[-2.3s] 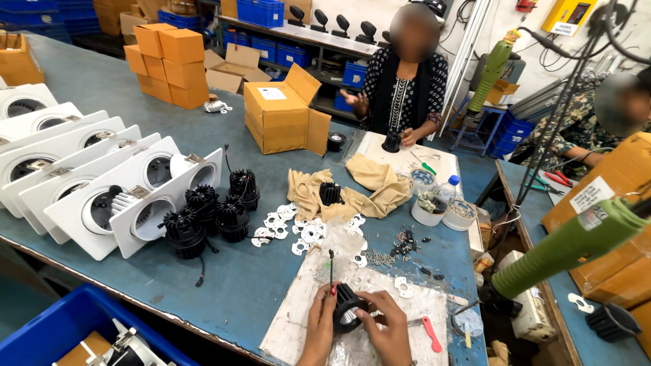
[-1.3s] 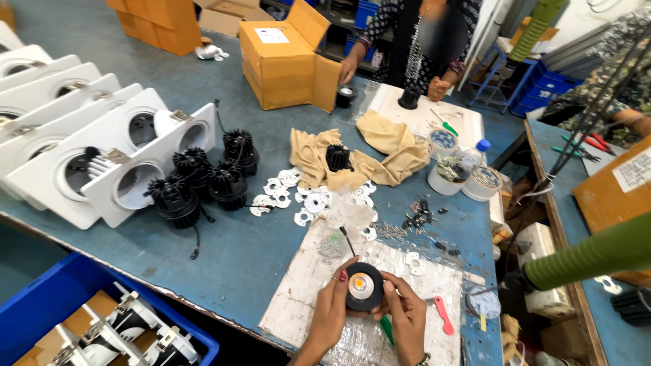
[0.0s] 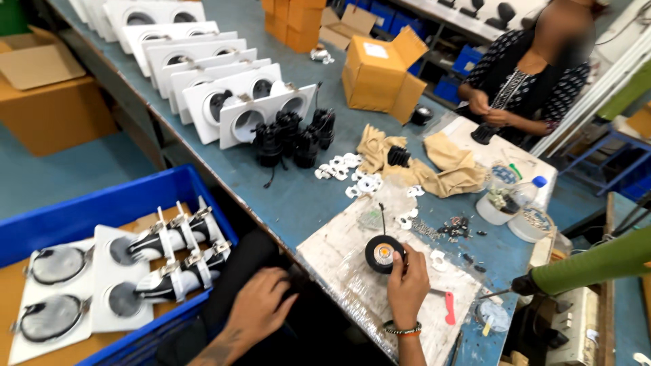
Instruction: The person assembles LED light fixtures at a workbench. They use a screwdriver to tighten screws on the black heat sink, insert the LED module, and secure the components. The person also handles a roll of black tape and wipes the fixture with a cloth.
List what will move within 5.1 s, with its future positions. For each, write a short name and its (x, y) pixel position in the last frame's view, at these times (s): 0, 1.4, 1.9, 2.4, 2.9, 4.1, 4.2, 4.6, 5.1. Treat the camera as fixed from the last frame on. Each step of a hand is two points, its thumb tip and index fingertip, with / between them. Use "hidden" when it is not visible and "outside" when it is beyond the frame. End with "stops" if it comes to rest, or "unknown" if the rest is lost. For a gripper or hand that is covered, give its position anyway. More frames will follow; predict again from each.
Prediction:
black LED module with yellow chip: (384, 254) (381, 250) (316, 189) (294, 180) stops
black finned heat sink with wire: (399, 157) (399, 157) (399, 157) (398, 157) (398, 157) (395, 159) (396, 158) (396, 155) (409, 123)
left hand: (295, 301)/(288, 285) (319, 171)/(325, 166) (315, 171)/(301, 153) (329, 181)/(328, 168) (331, 194)/(337, 184) (339, 203)/(344, 201) (338, 204)/(344, 201) (339, 192)/(343, 190) (330, 179)/(335, 178)
right hand: (398, 252)/(403, 245) (391, 244)/(396, 238) (331, 196)/(330, 194) (369, 153)/(376, 143) (392, 163)/(402, 149) (390, 170)/(391, 154) (390, 170)/(391, 154) (389, 166)/(395, 150) (403, 147)/(412, 117)

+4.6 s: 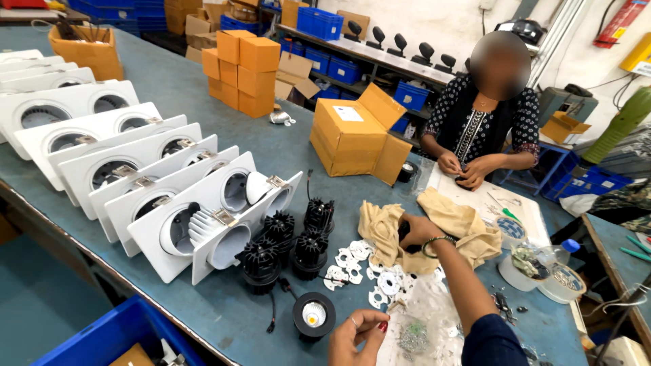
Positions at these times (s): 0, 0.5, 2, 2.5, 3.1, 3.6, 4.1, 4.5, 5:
black finned heat sink with wire: (408, 235) (452, 228) outside outside outside outside outside outside outside
left hand: (379, 327)/(382, 319) (374, 324)/(379, 318) outside outside outside outside outside outside outside/(435, 353)
right hand: (402, 247)/(401, 225) (448, 257)/(445, 213) outside outside outside outside outside outside outside

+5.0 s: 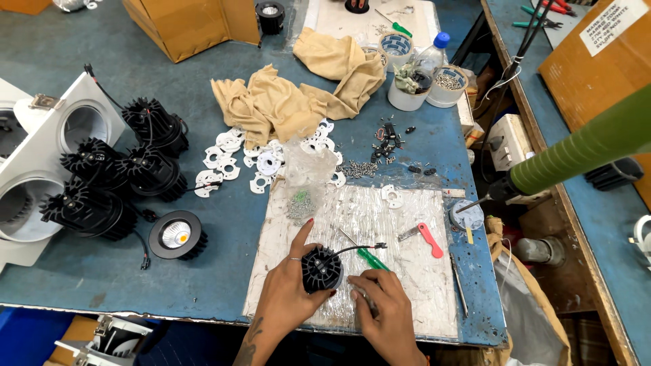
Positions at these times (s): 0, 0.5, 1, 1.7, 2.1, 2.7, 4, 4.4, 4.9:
black finned heat sink with wire: (320, 269) (283, 252) (279, 249) (273, 256) stops
black trim ring: hidden (321, 272) (321, 271) (307, 248) (302, 240) (307, 244) (293, 233) (298, 233) (301, 230)
left hand: (333, 294)/(309, 216) (308, 273)/(264, 209) (293, 273)/(255, 211) (303, 253)/(301, 229) (292, 248)/(294, 231) (304, 252)/(297, 233) (286, 242)/(280, 225) (287, 243)/(286, 223) (303, 251)/(296, 222)
right hand: (356, 295)/(352, 279) (341, 298)/(352, 263) (313, 295)/(335, 244) (306, 278)/(327, 213) (337, 249)/(339, 213) (344, 251)/(325, 222) (333, 254)/(325, 226) (336, 248)/(332, 222) (351, 237)/(329, 220)

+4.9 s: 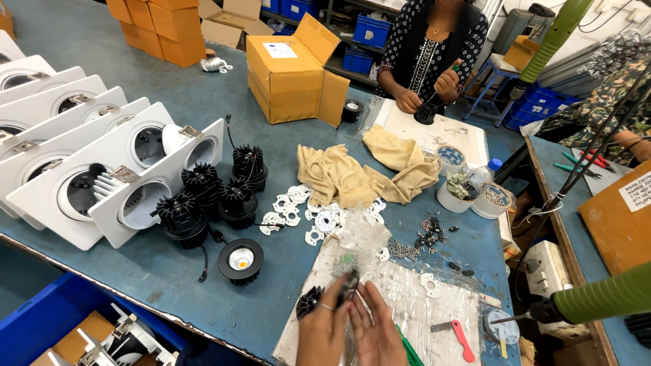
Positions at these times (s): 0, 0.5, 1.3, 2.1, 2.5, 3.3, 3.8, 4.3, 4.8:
black trim ring: (348, 288) (384, 311) (371, 315) (365, 322) (362, 325) (356, 359) (354, 358) (350, 355) (343, 365)
left hand: (346, 308)/(345, 279) (382, 347)/(371, 293) (393, 358)/(391, 302) (342, 313)/(361, 294) (329, 304)/(373, 303) (349, 315)/(363, 343) (347, 308)/(370, 350) (349, 306)/(366, 364) (346, 312)/(363, 352)
right hand: (389, 309)/(369, 288) (420, 312)/(384, 293) (426, 318)/(373, 300) (390, 337)/(386, 292) (399, 349)/(400, 301) outside/(375, 331) outside/(378, 350) outside/(385, 365) outside/(380, 361)

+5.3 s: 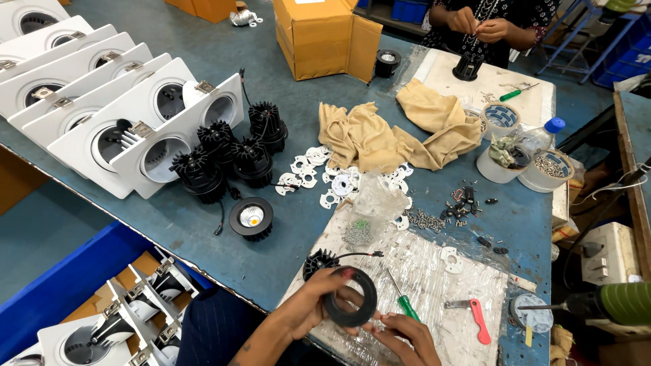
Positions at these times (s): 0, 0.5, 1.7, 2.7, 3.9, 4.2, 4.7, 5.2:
black trim ring: (349, 296) (348, 296) (357, 284) (364, 297) (356, 291) stops
clear round glass lens: hidden hidden (371, 314) (451, 217) (431, 195) (438, 196) (422, 201) (369, 223)
left hand: (344, 272)/(362, 289) (353, 305)/(360, 286) (355, 303)/(364, 254) (380, 327)/(375, 277) (418, 180)/(421, 179) (387, 170)/(388, 171) (376, 205)/(378, 205) (354, 226)/(358, 224)
right hand: (376, 352)/(376, 330) (377, 344)/(375, 326) (412, 314)/(379, 280) (478, 209)/(444, 188) (435, 206)/(439, 195) (447, 207)/(450, 196) (430, 210)/(433, 199) (380, 225)/(380, 212)

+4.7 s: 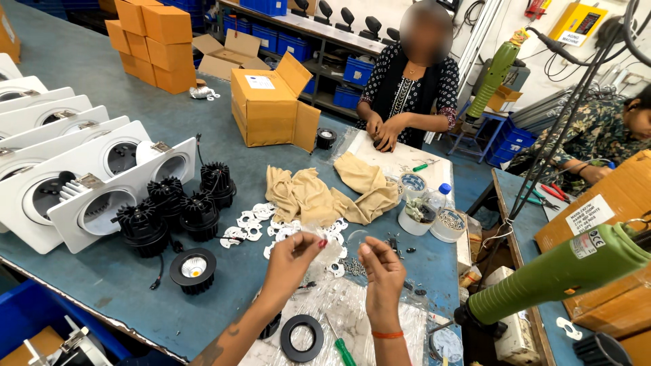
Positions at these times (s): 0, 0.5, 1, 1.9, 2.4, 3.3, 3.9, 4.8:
clear round glass lens: (359, 242) (315, 261) (294, 258) (251, 216) hidden hidden (249, 223) (259, 231)
beige wiping cloth: (303, 196) (303, 196) (303, 196) (294, 177) (271, 215) (272, 241) stops
left hand: (321, 244)/(323, 245) (302, 263)/(306, 262) (293, 257)/(292, 254) (252, 216)/(249, 216) (257, 229)/(264, 219) (258, 230)/(264, 223) (243, 215)/(249, 211) (256, 227)/(261, 220)
right hand: (366, 250)/(368, 240) (324, 263)/(325, 252) (330, 250)/(330, 245) (317, 170)/(319, 172) (278, 229)/(278, 224) (292, 236)/(291, 227) (284, 239)/(282, 234) (278, 244)/(282, 230)

